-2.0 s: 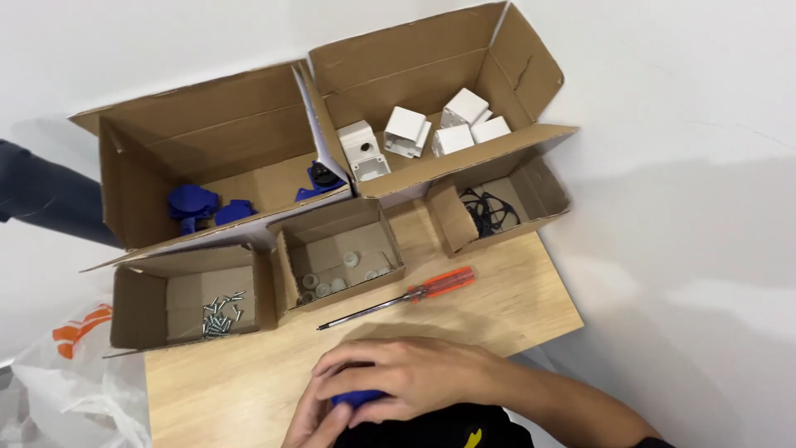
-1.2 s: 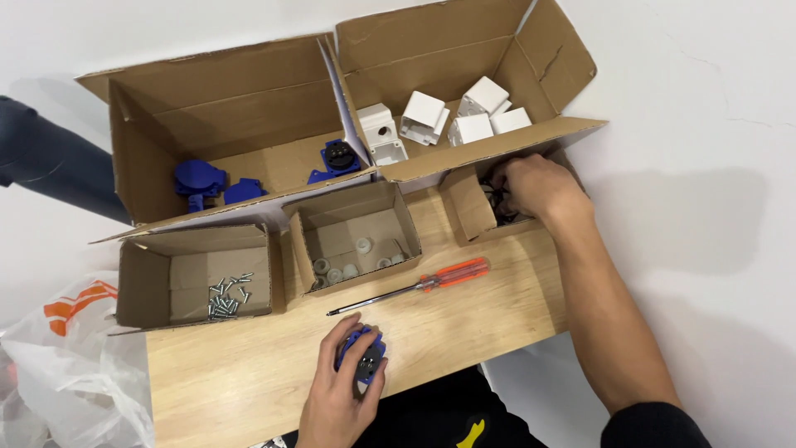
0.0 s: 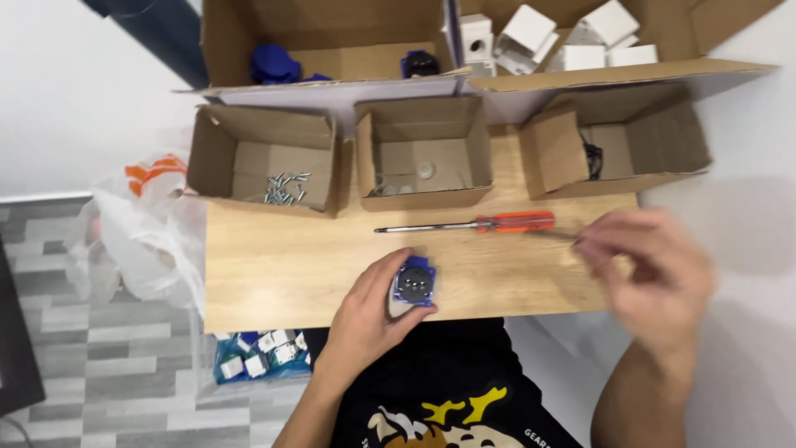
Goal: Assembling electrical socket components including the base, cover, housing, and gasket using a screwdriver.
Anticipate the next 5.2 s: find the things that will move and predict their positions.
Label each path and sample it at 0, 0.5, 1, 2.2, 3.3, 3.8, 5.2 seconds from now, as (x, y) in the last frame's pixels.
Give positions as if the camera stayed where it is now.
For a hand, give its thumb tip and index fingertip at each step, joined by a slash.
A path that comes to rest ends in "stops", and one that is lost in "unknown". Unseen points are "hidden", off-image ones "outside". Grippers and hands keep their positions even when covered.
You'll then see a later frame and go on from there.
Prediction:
blue socket with lid and black terminal base: (414, 283) (414, 274) (414, 276) (412, 274) (416, 283) (415, 281) (450, 249)
black rubber gasket: (557, 235) (440, 293) (425, 300) (412, 276) (417, 286) (416, 282) (450, 250)
left hand: (435, 311)/(410, 254) (433, 318)/(423, 290) (417, 300)/(410, 286) (406, 296)/(400, 283) (402, 310)/(402, 306) (414, 309)/(403, 298) (428, 240)/(427, 230)
right hand: (580, 241)/(591, 237) (448, 305)/(443, 299) (440, 303)/(441, 293) (428, 295)/(428, 281) (441, 297)/(443, 298) (439, 299)/(435, 284) (485, 250)/(483, 229)

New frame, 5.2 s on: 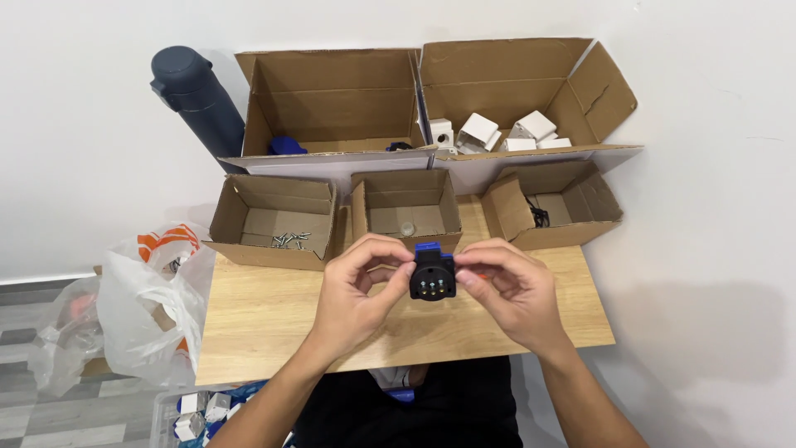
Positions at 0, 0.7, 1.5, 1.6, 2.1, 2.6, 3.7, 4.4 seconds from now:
blue socket with lid and black terminal base: (432, 274) (469, 170) (221, 14) (218, 21) (211, 10) (285, 38) (377, 54) (411, 103)
black rubber gasket: (432, 275) (469, 170) (221, 14) (220, 21) (215, 12) (293, 38) (394, 58) hidden
white plastic socket housing: (440, 132) (440, 132) (443, 129) (443, 129) (445, 127) (448, 88) (455, 105) (470, 117)
left hand: (414, 266)/(413, 258) (497, 213)/(468, 135) (285, 61)/outside (278, 67)/outside (250, 61)/outside (320, 79)/(255, 9) (385, 105)/(378, 37) (393, 120)/(409, 74)
right hand: (460, 275)/(457, 258) (512, 167)/(517, 155) (441, 131)/(436, 121) (447, 134)/(448, 139) (439, 140)/(435, 114) (441, 124)/(438, 56) (439, 153)/(456, 44) (486, 111)/(434, 76)

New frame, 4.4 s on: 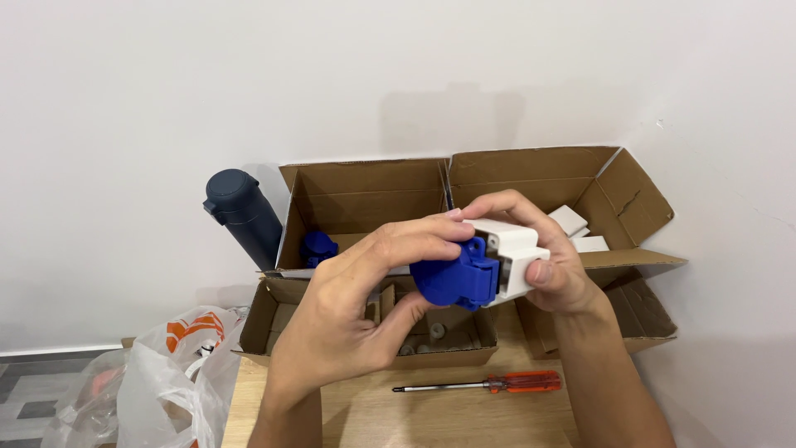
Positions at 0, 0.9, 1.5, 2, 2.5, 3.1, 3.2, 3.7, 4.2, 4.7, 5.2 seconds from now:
blue socket with lid and black terminal base: (456, 274) (460, 269) (433, 242) (374, 209) (358, 215) (381, 237) (382, 239) (394, 249) (411, 260) (409, 267) (420, 274)
white plastic socket housing: (510, 258) (504, 256) (483, 239) (379, 206) (361, 210) (422, 242) (425, 244) (424, 245) (430, 255) (431, 259) (441, 265)
translucent white threaded cap: hidden hidden hidden hidden (437, 321) (509, 265) (506, 262) (466, 257) (464, 260) (465, 273) (475, 279)
left hand: (436, 285)/(455, 252) (449, 283)/(459, 259) (448, 285)/(424, 212) (392, 235)/(377, 186) (391, 239)/(362, 188) (403, 260)/(384, 215) (402, 264)/(382, 216) (427, 288)/(400, 224) (446, 299)/(422, 241) (441, 307)/(420, 250) (452, 311)/(434, 255)
right hand: (531, 269)/(471, 215) (509, 281)/(482, 223) (470, 233)/(429, 226) (456, 332)/(440, 332) (446, 334)/(429, 321) (511, 287)/(526, 255) (505, 283)/(527, 254) (463, 268)/(472, 246) (462, 273)/(471, 249) (483, 307)/(488, 255) (475, 297)/(470, 266)

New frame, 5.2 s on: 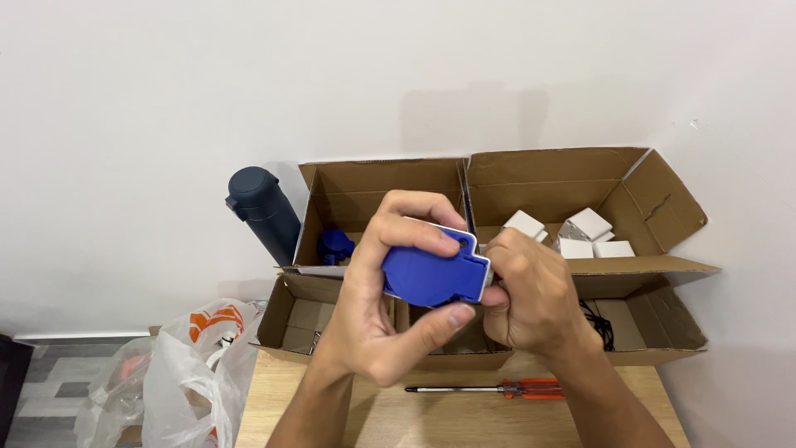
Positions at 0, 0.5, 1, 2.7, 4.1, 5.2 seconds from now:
blue socket with lid and black terminal base: (433, 269) (456, 298) (484, 411) hidden (425, 432) (425, 432)
white plastic socket housing: (454, 260) (474, 263) (465, 411) hidden (422, 435) (422, 435)
orange-handled screwdriver: (502, 389) (502, 389) (502, 389) (543, 384) (290, 276) (267, 277)
small silver screw: hidden hidden hidden hidden (333, 304) (405, 299)
left hand: (464, 307)/(447, 250) (489, 324)/(474, 288) outside/(505, 372) (490, 411)/(592, 370) (291, 271)/(258, 236) (225, 261)/(127, 227)
right hand: (489, 295)/(485, 265) (506, 275)/(478, 275) (541, 304)/(543, 286) (608, 319)/(604, 280) (565, 327)/(559, 290) (400, 316)/(390, 283)

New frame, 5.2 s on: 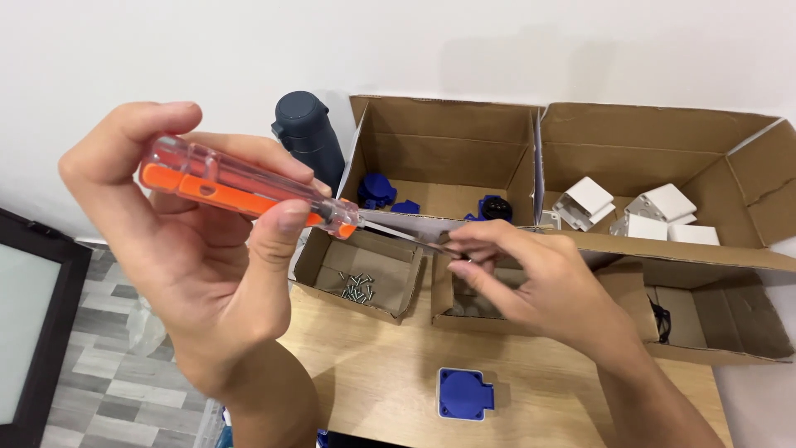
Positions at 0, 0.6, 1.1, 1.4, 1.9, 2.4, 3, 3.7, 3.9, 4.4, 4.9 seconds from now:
blue socket with lid and black terminal base: (464, 395) (464, 395) (464, 395) (464, 395) (464, 395) (468, 395) (489, 378) (499, 384) (498, 382) (495, 388) (492, 394)
white plastic socket housing: (461, 396) (461, 396) (461, 396) (461, 396) (461, 396) (464, 404) (486, 392) (492, 403) stops
orange-handled screwdriver: (326, 214) (327, 181) (344, 177) (348, 186) (237, 421) outside (432, 429) (503, 405) (493, 389) (530, 414) hidden
small silver screw: (465, 258) (552, 227) (580, 216) (594, 213) (510, 319) outside outside hidden hidden hidden hidden
left hand: (295, 187)/(185, 128) (235, 155)/(131, 100) (249, 157)/(146, 102) (263, 180)/(157, 117) (179, 380)/(241, 373) outside outside/(373, 380) (530, 447)/(530, 376) (537, 436)/(505, 357) (443, 444)/outside (548, 417)/(508, 380)
right hand: (456, 275)/(452, 239) (556, 227)/(574, 201) (580, 229)/(610, 216) (594, 223)/(627, 224) (520, 373)/(546, 290) (489, 425)/(442, 407) (466, 409)/(477, 352) (470, 406)/(483, 360) (470, 408)/(484, 358) (472, 407)/(490, 354) (472, 405)/(490, 372)

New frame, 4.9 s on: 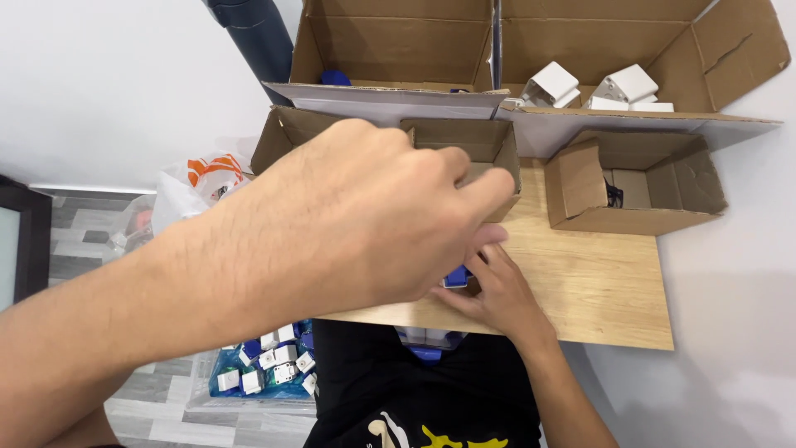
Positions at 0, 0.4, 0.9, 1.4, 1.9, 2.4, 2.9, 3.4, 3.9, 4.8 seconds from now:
orange-handled screwdriver: hidden hidden hidden (489, 213) (502, 224) (505, 224) (508, 225) hidden hidden (492, 210)
left hand: (485, 238)/(449, 209) (381, 285)/(441, 304) (482, 208)/(454, 185) (410, 292)/(488, 261) (429, 259)/(489, 260) (515, 256)/(468, 193) (448, 299)/(503, 263) (437, 270)/(489, 273) (479, 244)/(467, 212) (428, 234)/(473, 235)
right hand: (437, 287)/(454, 256) (442, 288)/(459, 266) (432, 288)/(444, 247) (448, 287)/(462, 273) (441, 289)/(455, 262) (445, 290)/(461, 273) (447, 285)/(452, 260) (452, 287)/(470, 279) (444, 288)/(464, 281) (444, 288)/(461, 272)

